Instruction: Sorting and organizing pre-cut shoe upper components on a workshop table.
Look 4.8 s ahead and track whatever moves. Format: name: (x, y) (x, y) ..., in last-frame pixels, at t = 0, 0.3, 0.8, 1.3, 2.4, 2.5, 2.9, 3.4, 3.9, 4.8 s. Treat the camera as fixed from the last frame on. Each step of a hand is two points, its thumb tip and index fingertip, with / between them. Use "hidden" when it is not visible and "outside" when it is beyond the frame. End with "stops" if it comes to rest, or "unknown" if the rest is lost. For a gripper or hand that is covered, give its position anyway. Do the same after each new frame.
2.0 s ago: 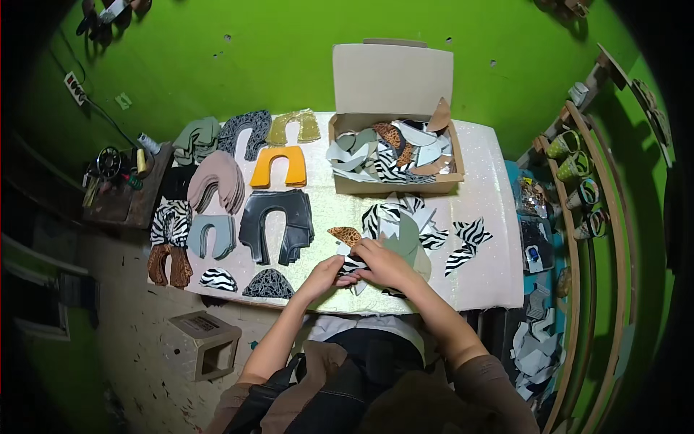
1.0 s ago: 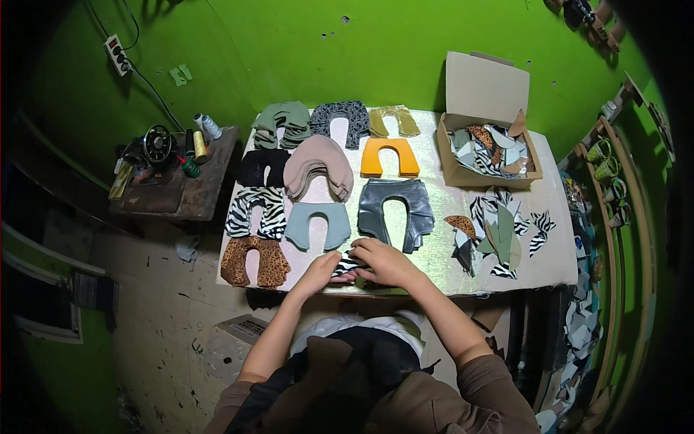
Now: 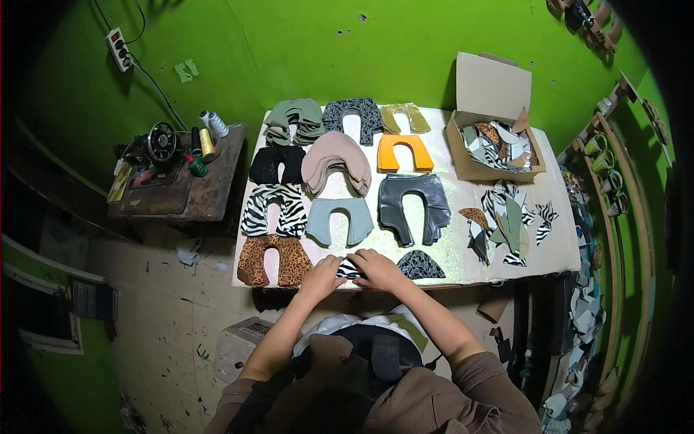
small bunch of zebra-print half-moon pieces: (348, 268) (349, 267) (352, 267) (350, 268) (356, 267) (356, 266) (378, 264) stops
loose bunch of mixed zebra, green and white pieces: (506, 217) (506, 217) (506, 217) (506, 217) (506, 217) (506, 217) (506, 217) (506, 217) (499, 211) (488, 210)
left hand: (344, 281)/(340, 259) (341, 280)/(336, 260) (343, 283)/(337, 255) (349, 280)/(346, 256) (348, 279)/(348, 254) (354, 279)/(354, 255) (371, 271)/(372, 251) (470, 239)/(468, 225) (485, 231)/(473, 219) (476, 208)/(464, 205)
right hand: (358, 282)/(349, 254) (362, 281)/(359, 251) (368, 282)/(363, 252) (359, 281)/(351, 253) (365, 279)/(368, 253) (365, 277)/(367, 253) (383, 270)/(384, 247) (479, 239)/(478, 226) (497, 231)/(497, 220) (486, 213)/(487, 197)

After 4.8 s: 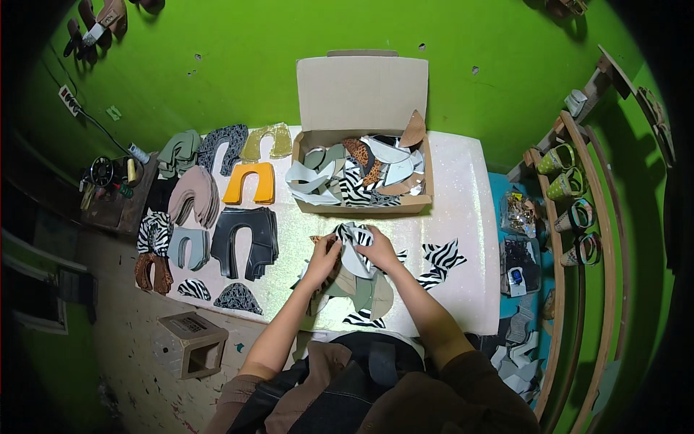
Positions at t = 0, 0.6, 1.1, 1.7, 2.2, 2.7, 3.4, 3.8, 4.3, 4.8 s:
small bunch of zebra-print half-moon pieces: hidden hidden hidden (362, 252) (360, 265) (355, 256) (339, 247) (329, 248) (331, 250) (345, 257)
loose bunch of mixed zebra, green and white pieces: (356, 245) (365, 238) (360, 246) (367, 256) (376, 253) stops
left hand: (337, 243)/(332, 236) (347, 240)/(345, 240) (335, 241)/(334, 242) (328, 248)/(317, 235) (353, 276)/(346, 256) (346, 267)/(346, 269) (326, 254)/(332, 250) (312, 253)/(319, 247) (314, 253)/(321, 248) (323, 253)/(339, 254)
right hand: (355, 248)/(367, 228) (372, 233)/(377, 217) (376, 239)/(386, 214) (367, 265)/(368, 240) (371, 276)/(368, 252) (367, 259)/(360, 243) (358, 259)/(360, 239) (364, 276)/(358, 269) (371, 270)/(365, 265) (359, 252)/(358, 244)

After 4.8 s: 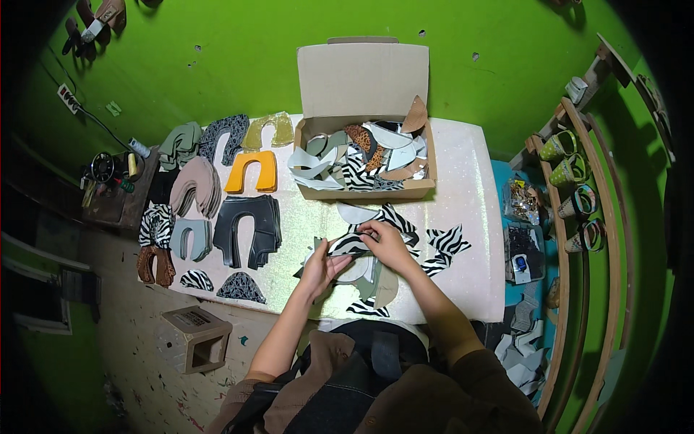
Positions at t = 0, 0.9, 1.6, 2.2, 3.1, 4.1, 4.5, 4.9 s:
small bunch of zebra-print half-moon pieces: (347, 244) (328, 234) (345, 245) (342, 244) (316, 263) (204, 281) (206, 282) (211, 275)
left hand: (325, 240)/(341, 241) (315, 242)/(317, 229) (325, 238)/(339, 233) (331, 247)/(338, 235) (306, 274)/(302, 256) (200, 290)/(196, 274) (208, 292)/(203, 266) (212, 286)/(208, 263)
right hand: (362, 238)/(360, 230) (357, 268)/(354, 251) (362, 240)/(359, 235) (342, 249)/(341, 226) (324, 276)/(318, 250) (212, 292)/(212, 272) (213, 295)/(207, 265) (219, 287)/(212, 262)

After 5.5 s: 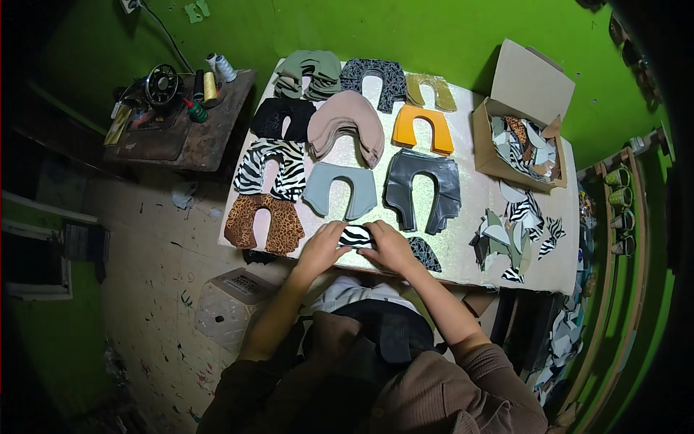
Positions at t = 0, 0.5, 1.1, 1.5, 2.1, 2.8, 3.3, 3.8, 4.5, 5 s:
small bunch of zebra-print half-moon pieces: hidden hidden hidden hidden hidden (498, 229) (499, 230) (495, 243) (455, 221) (463, 223)
olive green half-moon piece: hidden hidden hidden hidden (509, 230) (497, 211) stops
left hand: (348, 249)/(347, 223) (347, 261)/(345, 232) (379, 252)/(382, 238) (478, 245)/(478, 229) (501, 243)/(490, 222) (478, 242)/(477, 218) (488, 245)/(483, 229) (490, 245)/(487, 242) (446, 228)/(447, 223) (460, 237)/(457, 223)
right hand: (363, 253)/(366, 227) (362, 264)/(360, 234) (407, 252)/(403, 237) (491, 253)/(490, 243) (504, 251)/(510, 228) (494, 243)/(502, 225) (505, 230)/(503, 226) (504, 241)/(499, 234) (484, 236)/(487, 227) (474, 236)/(473, 242)

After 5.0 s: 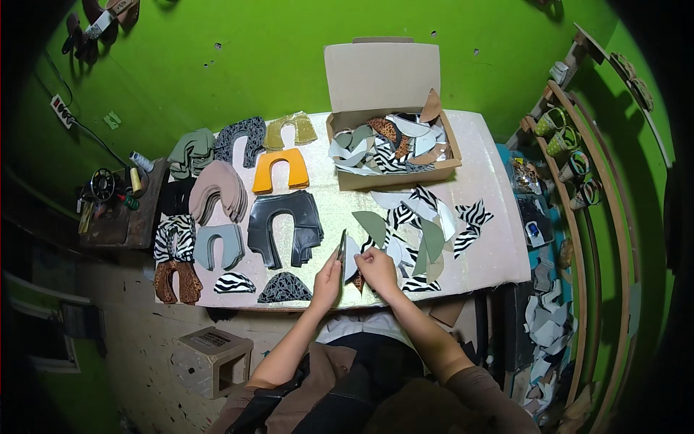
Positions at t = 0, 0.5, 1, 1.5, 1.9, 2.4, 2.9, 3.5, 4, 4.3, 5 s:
small bunch of zebra-print half-moon pieces: (342, 246) (335, 249) (334, 251) (337, 262) (330, 241) (330, 237) (351, 236) (338, 240) (339, 244) (338, 263) (274, 287)
left hand: (337, 261)/(337, 248) (332, 267)/(330, 249) (320, 260)/(328, 254) (326, 264)/(328, 254) (316, 245)/(317, 234) (315, 243)/(317, 235) (330, 243)/(333, 230) (324, 248)/(325, 235) (322, 249)/(325, 237) (329, 263)/(334, 252) (278, 299)/(270, 281)
right hand: (355, 256)/(362, 262) (337, 249)/(343, 257) (342, 255)/(348, 232) (347, 274)/(348, 251) (377, 258)/(368, 248) (371, 251)/(365, 246) (358, 236)/(367, 227) (381, 237)/(391, 224) (356, 256)/(364, 226) (345, 277)/(345, 246) (294, 298)/(287, 271)

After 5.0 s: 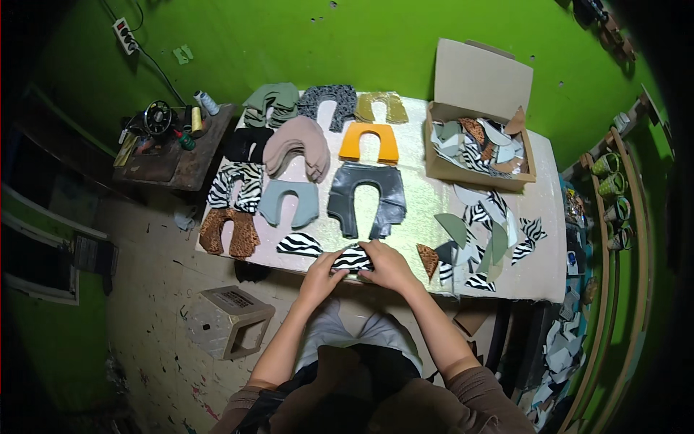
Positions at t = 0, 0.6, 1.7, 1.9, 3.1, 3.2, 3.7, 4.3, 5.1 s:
small bunch of zebra-print half-moon pieces: (351, 258) (294, 245) (298, 245) (297, 245) (305, 247) stops
leopard-print half-moon piece: (427, 258) (427, 258) (427, 258) (427, 258) (427, 258) (427, 258) (427, 265) (438, 227) (432, 222)
dark grey half-moon piece: (446, 253) (446, 253) (446, 253) (446, 253) (446, 253) (446, 253) (446, 253) (446, 253) (465, 235)
left hand: (346, 272)/(342, 251) (295, 259)/(293, 239) (299, 261)/(302, 241) (299, 261)/(301, 240) (302, 267)/(301, 241) (310, 263)/(310, 240) (423, 271)/(428, 248) (427, 230)/(421, 218) (448, 243)/(448, 236)
right hand: (362, 273)/(362, 245) (310, 262)/(312, 236) (314, 261)/(316, 240) (312, 263)/(314, 238) (307, 271)/(313, 244) (320, 267)/(325, 243) (444, 249)/(455, 228) (479, 225)/(481, 215) (466, 230)/(465, 221)

